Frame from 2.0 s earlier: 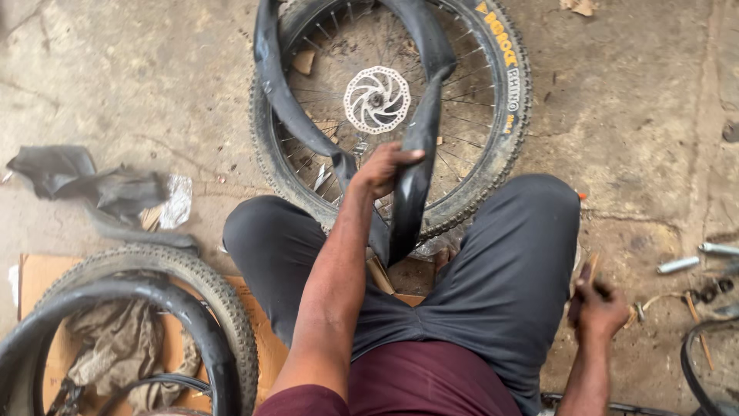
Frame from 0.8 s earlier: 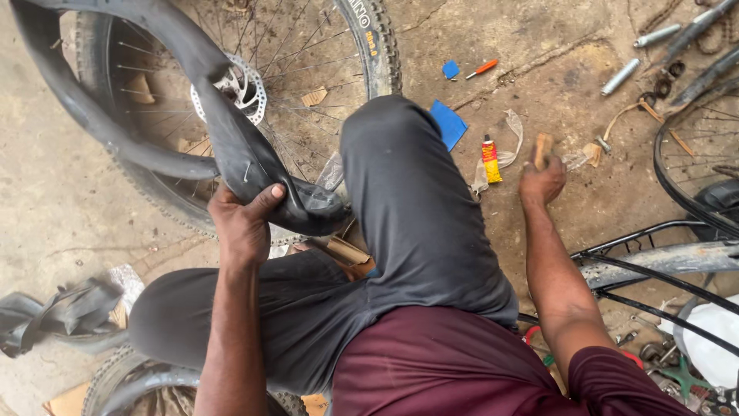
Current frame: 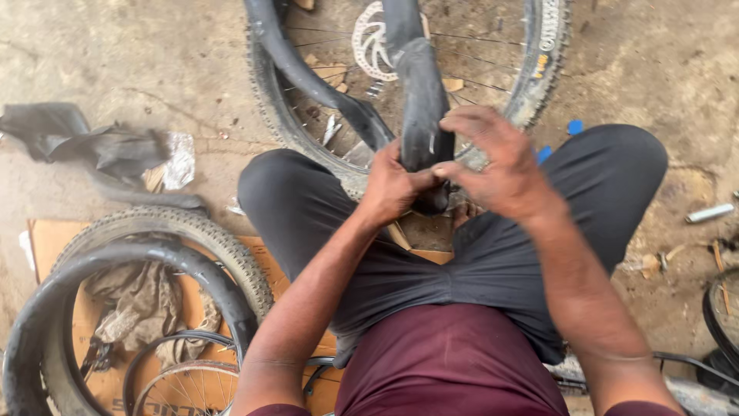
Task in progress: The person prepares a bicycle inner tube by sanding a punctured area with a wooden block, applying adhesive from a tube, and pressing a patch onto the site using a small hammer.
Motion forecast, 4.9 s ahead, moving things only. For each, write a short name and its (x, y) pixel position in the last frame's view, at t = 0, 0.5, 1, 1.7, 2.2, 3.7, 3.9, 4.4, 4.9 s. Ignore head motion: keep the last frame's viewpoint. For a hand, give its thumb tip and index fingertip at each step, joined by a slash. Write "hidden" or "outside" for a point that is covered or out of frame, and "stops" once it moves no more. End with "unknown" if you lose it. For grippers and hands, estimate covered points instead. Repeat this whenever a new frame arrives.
black bicycle inner tube: (418, 75) (404, 82) (407, 89) (420, 79) (406, 104) (402, 97) stops
thin metal pin: (433, 141) (432, 134) (433, 146) (461, 114) (509, 185) stops
left hand: (439, 173)/(435, 148) (438, 166)/(433, 152) (434, 177)/(428, 159) (439, 172)/(435, 164) (429, 185)/(428, 174) (422, 174)/(420, 163) (419, 172)/(417, 160) (420, 168)/(417, 155) (418, 165)/(413, 151)
right hand: (460, 174)/(467, 134) (418, 143)/(420, 130) (452, 132)/(455, 130) (452, 138)/(464, 114) (619, 133)/(542, 110) (441, 142)/(443, 143) (455, 137)/(456, 138) (443, 137)/(445, 134) (492, 132)/(490, 131)

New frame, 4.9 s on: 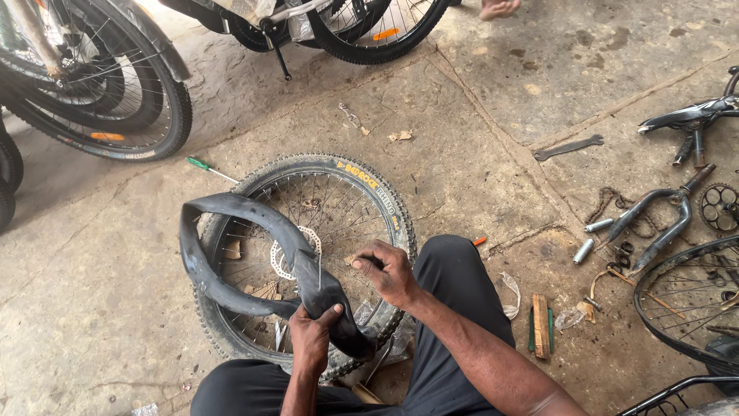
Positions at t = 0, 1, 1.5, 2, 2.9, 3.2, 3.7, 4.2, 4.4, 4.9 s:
black bicycle inner tube: (306, 263) (304, 265) (306, 263) (302, 255) (303, 250) (306, 248) (305, 249) (302, 245) (302, 247) (297, 248)
left hand: (339, 306)/(334, 299) (332, 297)/(326, 291) (339, 303)/(333, 295) (334, 297)/(327, 288) (338, 282)/(331, 275) stops
right hand: (363, 258)/(366, 258) (430, 219)/(409, 219) (535, 251)/(520, 244) (514, 230)/(556, 188) (346, 251)/(383, 206) (406, 203)/(457, 174) (372, 210)/(395, 177) (369, 226)/(389, 191) (355, 232)/(361, 206) (355, 215)/(374, 179)

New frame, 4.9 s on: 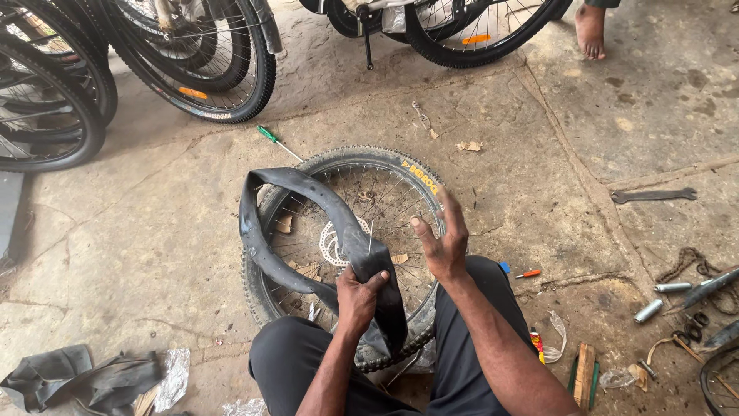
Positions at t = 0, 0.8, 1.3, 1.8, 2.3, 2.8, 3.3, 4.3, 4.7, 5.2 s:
black bicycle inner tube: (352, 237) (357, 237) (360, 241) (358, 243) (356, 234) (352, 241) (368, 242) stops
wooden sanding block: (583, 376) (583, 376) (583, 376) (583, 376) (583, 376) (583, 376) (584, 371) (584, 367) (577, 307) (469, 237)
right hand: (417, 215)/(441, 184) (405, 229)/(443, 190) (405, 231)/(438, 193) (397, 234)/(426, 192) (401, 240)/(432, 203) (437, 215)/(477, 180) (536, 282)/(562, 268) (572, 357)/(597, 351) (584, 276)/(591, 263) (479, 209)/(454, 192)

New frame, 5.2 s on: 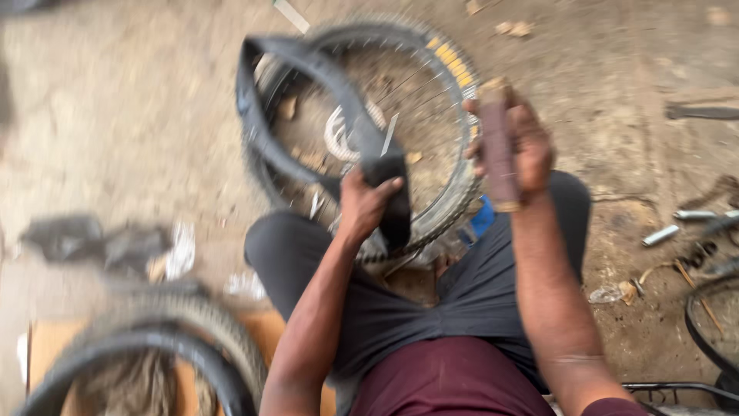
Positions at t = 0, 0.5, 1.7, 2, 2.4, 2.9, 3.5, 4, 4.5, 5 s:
black bicycle inner tube: (367, 136) (372, 129) (372, 132) (373, 132) (374, 132) (394, 136) (373, 136) (370, 134) (363, 142) (389, 150)
wooden sanding block: (498, 144) (430, 175) (419, 166) (421, 166) (428, 169) (346, 159) (514, 55) (490, 209) (470, 257) (325, 156)
thin metal pin: (389, 135) (389, 135) (391, 138) (395, 135) (401, 135) (384, 133) (351, 130) stops
left hand: (399, 182)/(394, 169) (400, 176)/(396, 163) (401, 179)/(397, 166) (402, 179)/(400, 167) (405, 182)/(402, 168) (399, 185)/(385, 161) (407, 183)/(402, 177) (406, 184)/(401, 170) (397, 181)/(393, 171) (392, 182)/(377, 164)
right hand: (523, 111)/(494, 84) (417, 156)/(426, 120) (402, 139)/(402, 128) (418, 140)/(416, 132) (429, 134)/(424, 127) (338, 131)/(331, 116) (493, 30)/(500, 12) (493, 157)/(503, 127) (410, 210)/(389, 185) (308, 129)/(296, 101)

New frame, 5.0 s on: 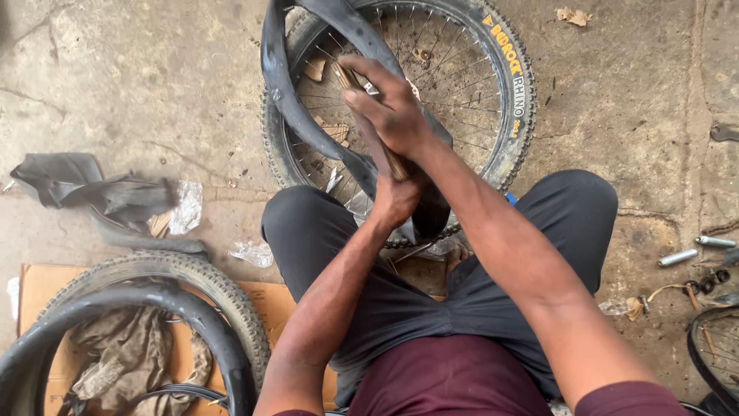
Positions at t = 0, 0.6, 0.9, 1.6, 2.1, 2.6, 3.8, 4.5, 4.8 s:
black bicycle inner tube: (432, 127) (419, 109) (421, 103) (420, 106) (424, 102) (426, 101) (433, 120) (433, 123) (435, 117)
wooden sanding block: (369, 125) (498, 178) (473, 182) (519, 157) (490, 166) (456, 194) (486, 152) (457, 221) (463, 200)
thin metal pin: (450, 112) (450, 112) (450, 112) (522, 103) hidden hidden hidden hidden hidden
left hand: (429, 162)/(415, 139) (447, 168)/(444, 156) (450, 172)/(447, 151) (446, 171)/(443, 153) (447, 174)/(445, 161) (450, 176)/(448, 166) (447, 193)/(446, 181) (450, 195)/(453, 176) (451, 193)/(453, 174)
right hand: (357, 91)/(347, 56) (499, 130)/(511, 93) (469, 162)/(478, 139) (507, 127)/(503, 119) (481, 135)/(490, 114) (469, 132)/(484, 105) (485, 114)/(494, 99) (477, 128)/(493, 98) (471, 129)/(484, 109)

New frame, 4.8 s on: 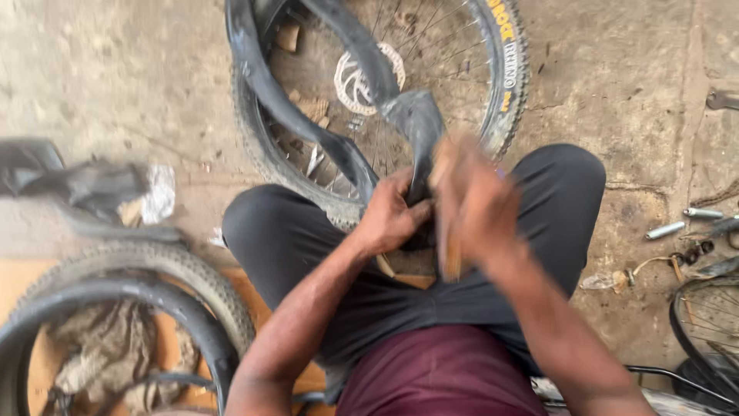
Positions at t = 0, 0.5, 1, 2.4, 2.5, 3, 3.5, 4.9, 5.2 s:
black bicycle inner tube: (413, 114) (414, 110) (413, 116) (411, 122) (411, 113) (406, 121) (413, 114) (419, 116) (422, 102)
wooden sanding block: (446, 210) (461, 127) (447, 221) (436, 221) (458, 124) (447, 194) (451, 136) (486, 123) (480, 105)
left hand: (434, 199)/(436, 177) (435, 208)/(435, 186) (436, 199)/(437, 181) (432, 205)/(436, 183) (432, 211)/(437, 191) (428, 204)/(429, 177) (431, 210)/(432, 189) (441, 202)/(445, 189) (442, 201)/(439, 191)
right hand: (452, 131)/(466, 108) (456, 109)/(469, 94) (463, 106)/(479, 78) (442, 138)/(450, 118) (454, 103)/(466, 91) (458, 102)/(470, 83) (452, 114)/(460, 105) (476, 109)/(488, 99) (479, 106)/(496, 104)

